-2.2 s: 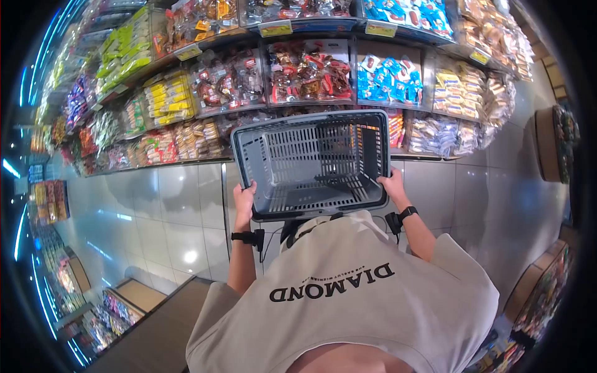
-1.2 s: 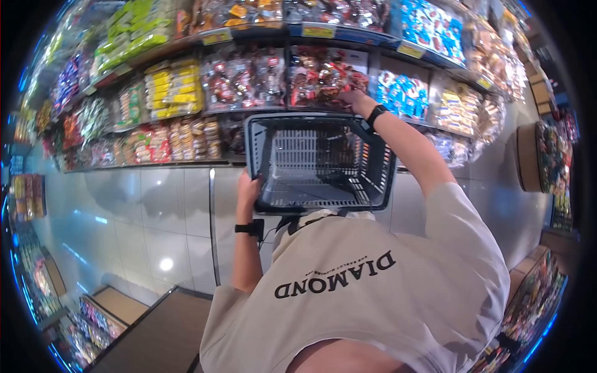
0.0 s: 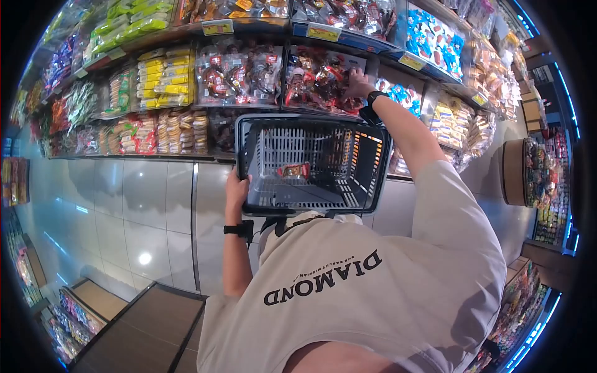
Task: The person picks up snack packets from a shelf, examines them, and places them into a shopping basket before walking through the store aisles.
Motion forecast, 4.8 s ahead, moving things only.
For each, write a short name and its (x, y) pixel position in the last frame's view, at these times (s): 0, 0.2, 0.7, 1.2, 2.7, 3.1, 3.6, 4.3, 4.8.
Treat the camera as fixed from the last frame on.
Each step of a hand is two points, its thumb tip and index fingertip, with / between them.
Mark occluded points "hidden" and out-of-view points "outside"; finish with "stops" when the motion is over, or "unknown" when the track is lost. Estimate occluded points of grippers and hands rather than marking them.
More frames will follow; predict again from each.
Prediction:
handful of red snack packets: (347, 93) (345, 92) (366, 82) (295, 172) (288, 163) (288, 163) (288, 163) hidden hidden
handful of red snack packets: hidden hidden hidden hidden (349, 69) (351, 82) (312, 164) hidden hidden
handful of red snack packets: hidden hidden hidden hidden hidden hidden hidden (313, 74) (302, 84)
right hand: (341, 101)/(351, 72) (345, 104)/(350, 82) (364, 96)/(372, 73) (302, 179)/(306, 155) (357, 71)/(350, 63) (366, 80)/(359, 78) (316, 161)/(312, 152) (303, 89)/(329, 60) (301, 97)/(303, 67)

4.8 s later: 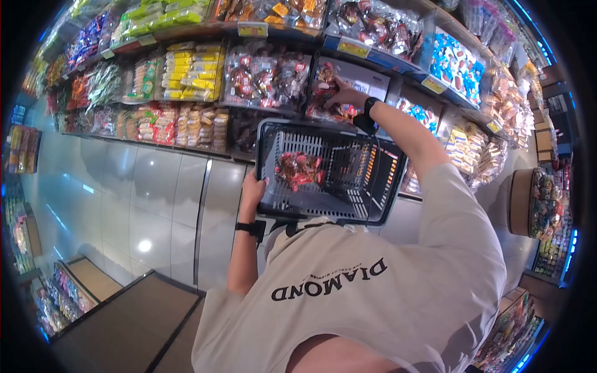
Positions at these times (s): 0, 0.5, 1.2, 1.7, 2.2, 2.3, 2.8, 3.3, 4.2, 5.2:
handful of red snack packets: (326, 95) (358, 95) (305, 175) hidden hidden hidden hidden hidden hidden hidden
handful of red snack packets: hidden hidden (363, 117) (361, 114) (364, 112) (367, 109) (318, 170) hidden hidden hidden
handful of red snack packets: hidden hidden (329, 95) (329, 95) (329, 95) (329, 95) (329, 95) (324, 97) (322, 174) (310, 174)
left hand: (267, 179)/(263, 169) (267, 180)/(265, 173) (267, 178)/(266, 175) (267, 179)/(263, 175) (266, 178)/(263, 175) (266, 178)/(263, 174) (267, 179)/(264, 174) (267, 179)/(263, 170) (266, 178)/(263, 173) (267, 197)/(260, 186)
right hand: (325, 107)/(330, 78) (357, 91)/(358, 77) (308, 181)/(298, 162) (354, 129)/(363, 103) (370, 115)/(368, 108) (377, 111)/(375, 105) (326, 165)/(323, 151) (324, 109)/(330, 77) (326, 177)/(324, 155) (365, 114)/(359, 107)

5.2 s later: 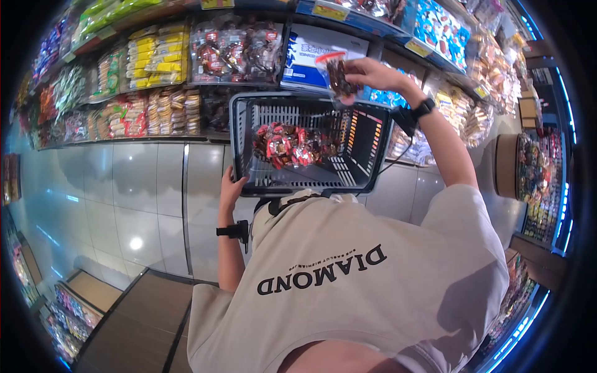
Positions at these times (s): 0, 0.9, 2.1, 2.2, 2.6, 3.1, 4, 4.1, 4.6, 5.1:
gray plastic shopping basket: (310, 144) (301, 143) (297, 140) (297, 140) (296, 138) (313, 135) (313, 135) (313, 135) (313, 135) (306, 142)
red-trimmed clear snack packet: hidden hidden (327, 142) (329, 140) (328, 137) (321, 165) (317, 132) (319, 133) (348, 63) (294, 64)
left hand: (248, 176)/(240, 165) (244, 177)/(242, 171) (243, 173)/(241, 165) (240, 175)/(239, 168) (244, 173)/(240, 163) (309, 162)/(306, 154) (317, 147)/(302, 146) (314, 146)/(305, 148) (251, 135)/(247, 128) (239, 150)/(231, 146)
right hand: (346, 79)/(339, 72) (370, 152)/(375, 145) (327, 148)/(340, 138) (326, 146)/(338, 136) (328, 143)/(338, 138) (329, 181)/(328, 153) (334, 141)/(333, 127) (334, 140)/(332, 126) (357, 73)/(355, 69) (299, 66)/(300, 64)

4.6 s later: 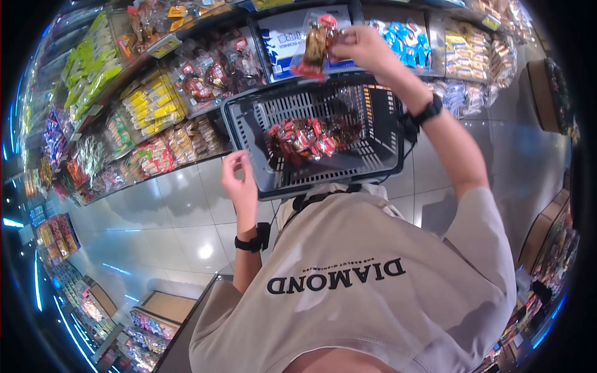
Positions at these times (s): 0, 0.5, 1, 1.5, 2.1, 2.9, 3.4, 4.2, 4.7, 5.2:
red-trimmed clear snack packet: (316, 46) (278, 60) stops
red-trimmed clear snack packet: hidden hidden hidden hidden (337, 130) (330, 167) (308, 123) (299, 57) stops
left hand: (249, 156)/(244, 151) (252, 165)/(245, 163) (251, 165)/(244, 161) (250, 161)/(243, 156) (256, 153)/(248, 143) (326, 167)/(323, 170) (302, 144)/(311, 142) (254, 170)/(237, 155) (256, 166)/(239, 155) (256, 160)/(242, 154)
right hand: (331, 53)/(328, 49) (283, 60)/(284, 57) (287, 58)/(292, 57) (331, 140)/(338, 131) (332, 135)/(333, 124) (320, 158)/(326, 151) (313, 123)/(306, 115) (302, 63)/(307, 60) (299, 58)/(315, 56) (332, 147)/(339, 140)

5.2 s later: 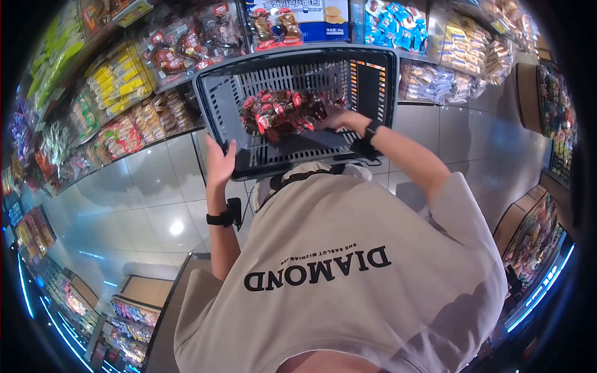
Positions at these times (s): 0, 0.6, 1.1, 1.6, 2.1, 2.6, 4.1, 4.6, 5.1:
red-trimmed clear snack packet: (315, 117) (316, 114) (294, 113) (312, 9) (311, 24) stops
red-trimmed clear snack packet: hidden hidden hidden hidden hidden hidden (322, 111) (306, 96) (342, 16)
left hand: (231, 139)/(216, 131) (250, 130)/(241, 115) (283, 117)/(284, 101) (258, 121)/(261, 111) (232, 136)/(236, 131) (233, 147)/(233, 144) (307, 125)/(312, 110) (293, 124)/(296, 122) (252, 137)/(266, 123)
right hand: (314, 125)/(321, 117) (307, 116)/(308, 113) (307, 124)/(314, 106) (316, 15)/outside (313, 25)/(318, 11) (320, 32)/(322, 31) (340, 99)/(335, 90) (324, 94)/(317, 78) (342, 9)/(336, 3)

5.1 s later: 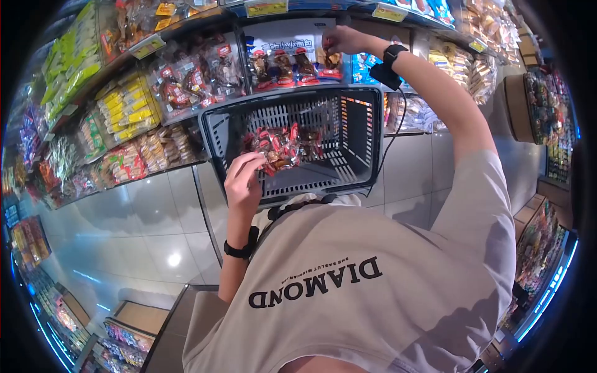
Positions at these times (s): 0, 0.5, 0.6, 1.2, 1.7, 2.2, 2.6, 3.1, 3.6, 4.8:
red-trimmed clear snack packet: hidden hidden hidden (307, 141) (308, 144) (294, 157) (295, 167) (297, 146) (287, 139) (259, 46)
left hand: (251, 171)/(263, 159) (234, 174)/(240, 161) (230, 170)/(234, 160) (225, 172)/(217, 163) (250, 162)/(242, 149) (292, 168)/(294, 156) (281, 159)/(302, 168) (288, 153)/(299, 153) (267, 149)/(285, 158) (246, 160)/(254, 159)
right hand: (331, 50)/(326, 45) (329, 53)/(322, 45) (329, 46)/(324, 40) (309, 144)/(308, 123) (319, 141)/(318, 133) (334, 148)/(326, 126) (320, 160)/(309, 134) (309, 129)/(304, 129) (297, 141)/(297, 133) (261, 47)/(273, 37)

